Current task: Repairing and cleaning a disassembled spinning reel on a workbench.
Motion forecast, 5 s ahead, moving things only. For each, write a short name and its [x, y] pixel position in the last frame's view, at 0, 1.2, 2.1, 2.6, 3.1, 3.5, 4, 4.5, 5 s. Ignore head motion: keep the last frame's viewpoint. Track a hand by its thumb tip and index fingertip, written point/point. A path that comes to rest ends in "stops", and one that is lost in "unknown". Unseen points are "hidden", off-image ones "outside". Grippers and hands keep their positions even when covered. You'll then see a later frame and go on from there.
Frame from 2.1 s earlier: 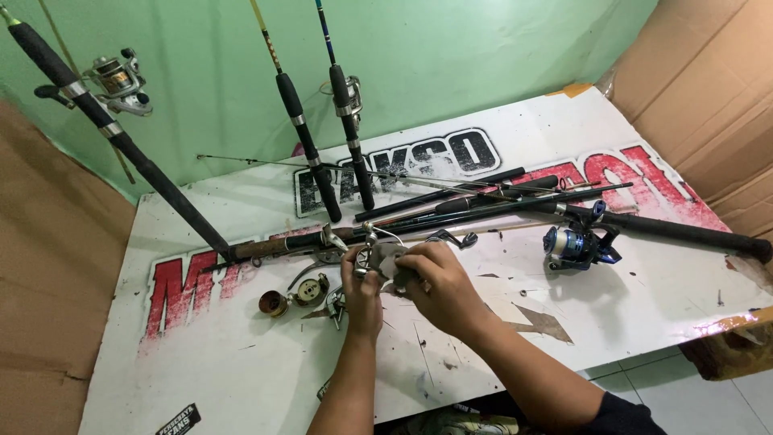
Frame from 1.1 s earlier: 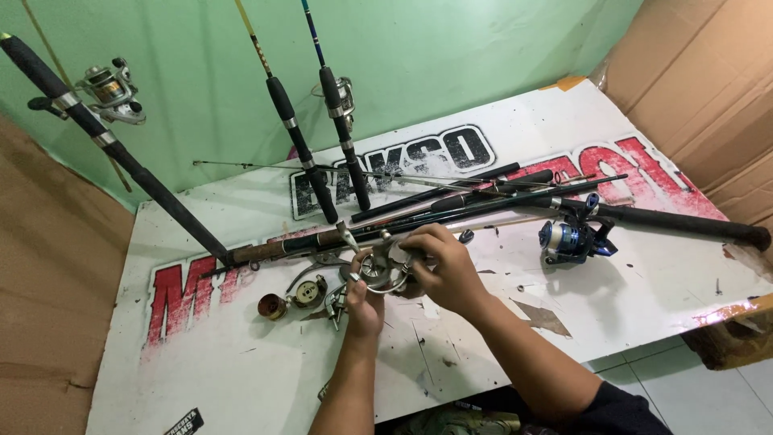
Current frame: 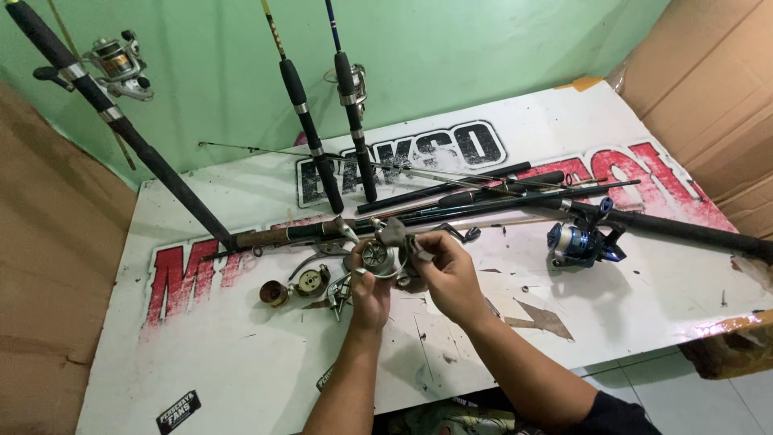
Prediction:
silver reel rotor with wire bail: [377, 255] [388, 259] [385, 253] [385, 250] [392, 253] [393, 264] [398, 262] [394, 259] [386, 258]
small grey cleaning cloth: [403, 239] [411, 232] [405, 249] [401, 250] [414, 245] [431, 230] [421, 238] stops
left hand: [366, 270]/[368, 240] [390, 268]/[373, 250] [386, 258]/[386, 239] [383, 261]/[384, 239] [393, 263]/[392, 235] [396, 267]/[393, 236] [384, 266]/[385, 238] [354, 264]/[381, 233] [361, 257]/[382, 237]
right hand: [413, 257]/[410, 241] [419, 247]/[417, 234] [407, 272]/[398, 262] [409, 271]/[397, 259] [414, 254]/[410, 241] [437, 239]/[436, 225] [438, 248]/[430, 236] [432, 255]/[421, 235] [436, 256]/[427, 238]

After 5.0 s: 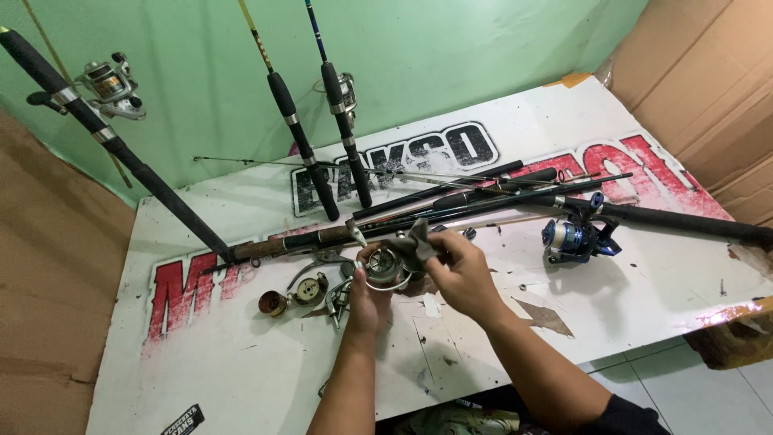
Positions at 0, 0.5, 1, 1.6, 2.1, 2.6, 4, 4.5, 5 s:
small grey cleaning cloth: [417, 245] [402, 259] [402, 266] [403, 283] [433, 242] [417, 260] [407, 275] [399, 266] [404, 281]
left hand: [356, 265]/[377, 244] [345, 268]/[367, 250] [346, 272]/[369, 251] [356, 277]/[362, 256] [334, 280]/[378, 260] [354, 287]/[382, 263] [364, 280]/[380, 246] stops
right hand: [429, 261]/[420, 243] [410, 277]/[403, 261] [410, 280]/[404, 264] [406, 284]/[405, 272] [437, 258]/[438, 244] [421, 286]/[419, 265] [405, 287]/[404, 270] [398, 301]/[393, 286] [406, 291]/[404, 278]

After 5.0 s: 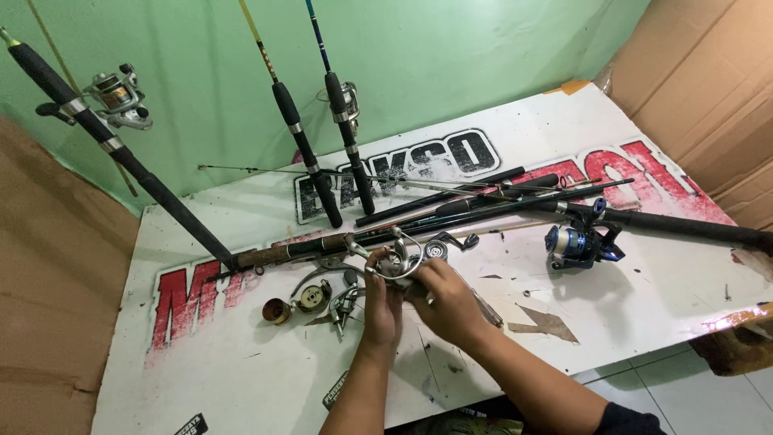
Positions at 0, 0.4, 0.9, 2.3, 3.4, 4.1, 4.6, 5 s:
small grey cleaning cloth: [409, 282] [409, 286] [400, 284] [415, 274] [392, 278] [419, 275] [394, 277] [410, 276]
left hand: [374, 276]/[383, 250] [374, 279]/[382, 253] [364, 276]/[382, 254] [355, 273]/[384, 254] [367, 271]/[390, 254] [370, 275]/[388, 247] [370, 280]/[390, 258] [366, 281]/[386, 250]
right hand: [411, 291]/[409, 278] [407, 288]/[405, 276] [406, 296]/[399, 278] [417, 284]/[411, 262] [405, 286]/[401, 273] [414, 275]/[412, 264] [400, 286]/[397, 275] [412, 280]/[408, 267]

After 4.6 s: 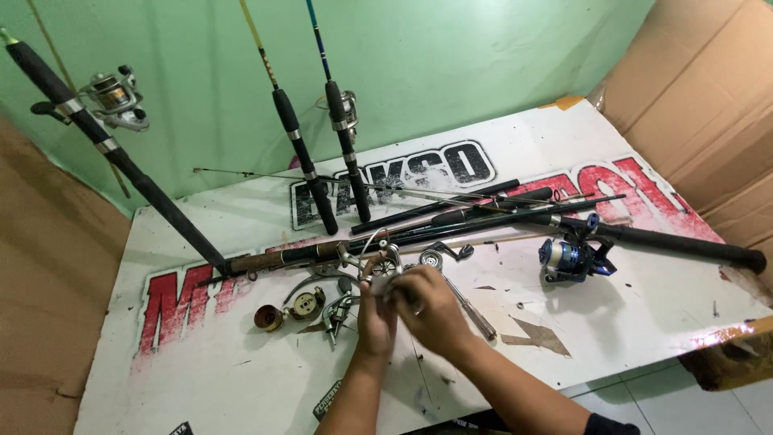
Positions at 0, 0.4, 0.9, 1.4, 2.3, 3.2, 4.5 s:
silver reel rotor with wire bail: [382, 269] [380, 278] [377, 281] [373, 276] [373, 280] [372, 277] [392, 310]
small grey cleaning cloth: [389, 285] [405, 285] [404, 287] [386, 286] [403, 286] [390, 279] [401, 269]
left hand: [365, 288]/[386, 266] [362, 289]/[382, 258] [355, 287]/[376, 258] [353, 285]/[375, 257] [353, 288]/[377, 259] [346, 286]/[388, 267] [383, 267]/[407, 286]
right hand: [395, 295]/[392, 283] [407, 289]/[404, 276] [401, 292]/[400, 276] [398, 295]/[395, 282] [401, 291]/[396, 277] [399, 291]/[399, 279] [407, 293]/[408, 239]

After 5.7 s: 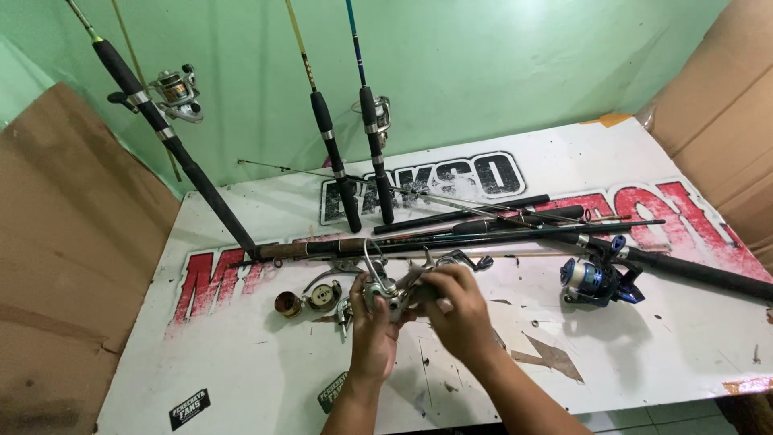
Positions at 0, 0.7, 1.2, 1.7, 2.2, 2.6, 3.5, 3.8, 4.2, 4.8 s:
left hand: [378, 300]/[370, 269] [395, 310]/[373, 276] [396, 304]/[358, 269] [406, 312]/[379, 274] [394, 303]/[379, 281] [398, 302]/[378, 279] [405, 296]/[382, 269] [401, 295]/[378, 270] stops
right hand: [424, 292]/[425, 277] [423, 284]/[419, 271] [433, 287]/[430, 264] [426, 291]/[427, 274] [426, 292]/[425, 274] [428, 288]/[428, 269] [418, 297]/[419, 281] [417, 302]/[417, 286] [416, 297]/[416, 281] [414, 303]/[412, 291]

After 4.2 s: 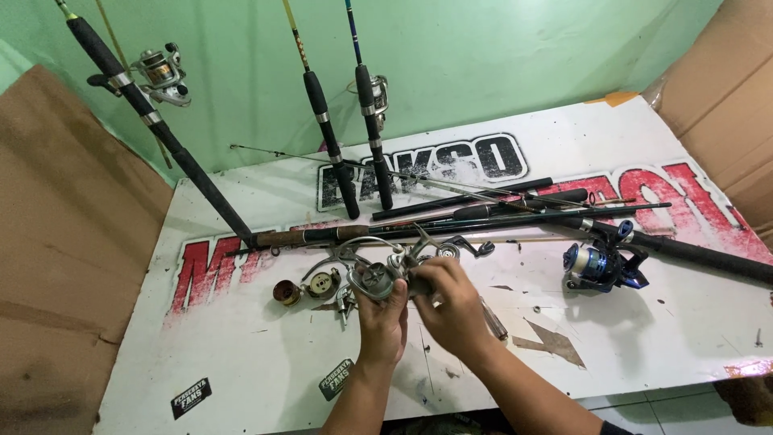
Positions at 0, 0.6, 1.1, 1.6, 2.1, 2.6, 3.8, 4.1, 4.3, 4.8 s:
silver reel rotor with wire bail: [376, 280] [372, 280] [371, 283] [367, 282] [372, 281] [378, 275] [376, 249] stops
small grey cleaning cloth: [418, 283] [415, 291] [417, 294] [415, 303] [415, 300] [423, 292] [423, 255] [424, 250] [418, 256] [413, 255]
left hand: [398, 288]/[377, 262] [397, 286]/[377, 261] [394, 288]/[378, 267] [392, 288]/[381, 275] [392, 293]/[378, 273] [401, 289]/[383, 264] [394, 260]/[388, 246] [392, 262]/[385, 243] [390, 260]/[380, 246] [391, 259]/[386, 242]
right hand: [414, 288]/[414, 272] [412, 295]/[410, 282] [414, 297]/[412, 284] [410, 308]/[409, 292] [411, 308]/[410, 289] [418, 297]/[416, 283] [416, 259]/[414, 241] [423, 258]/[418, 234] [413, 259]/[411, 247] [408, 258]/[405, 241]

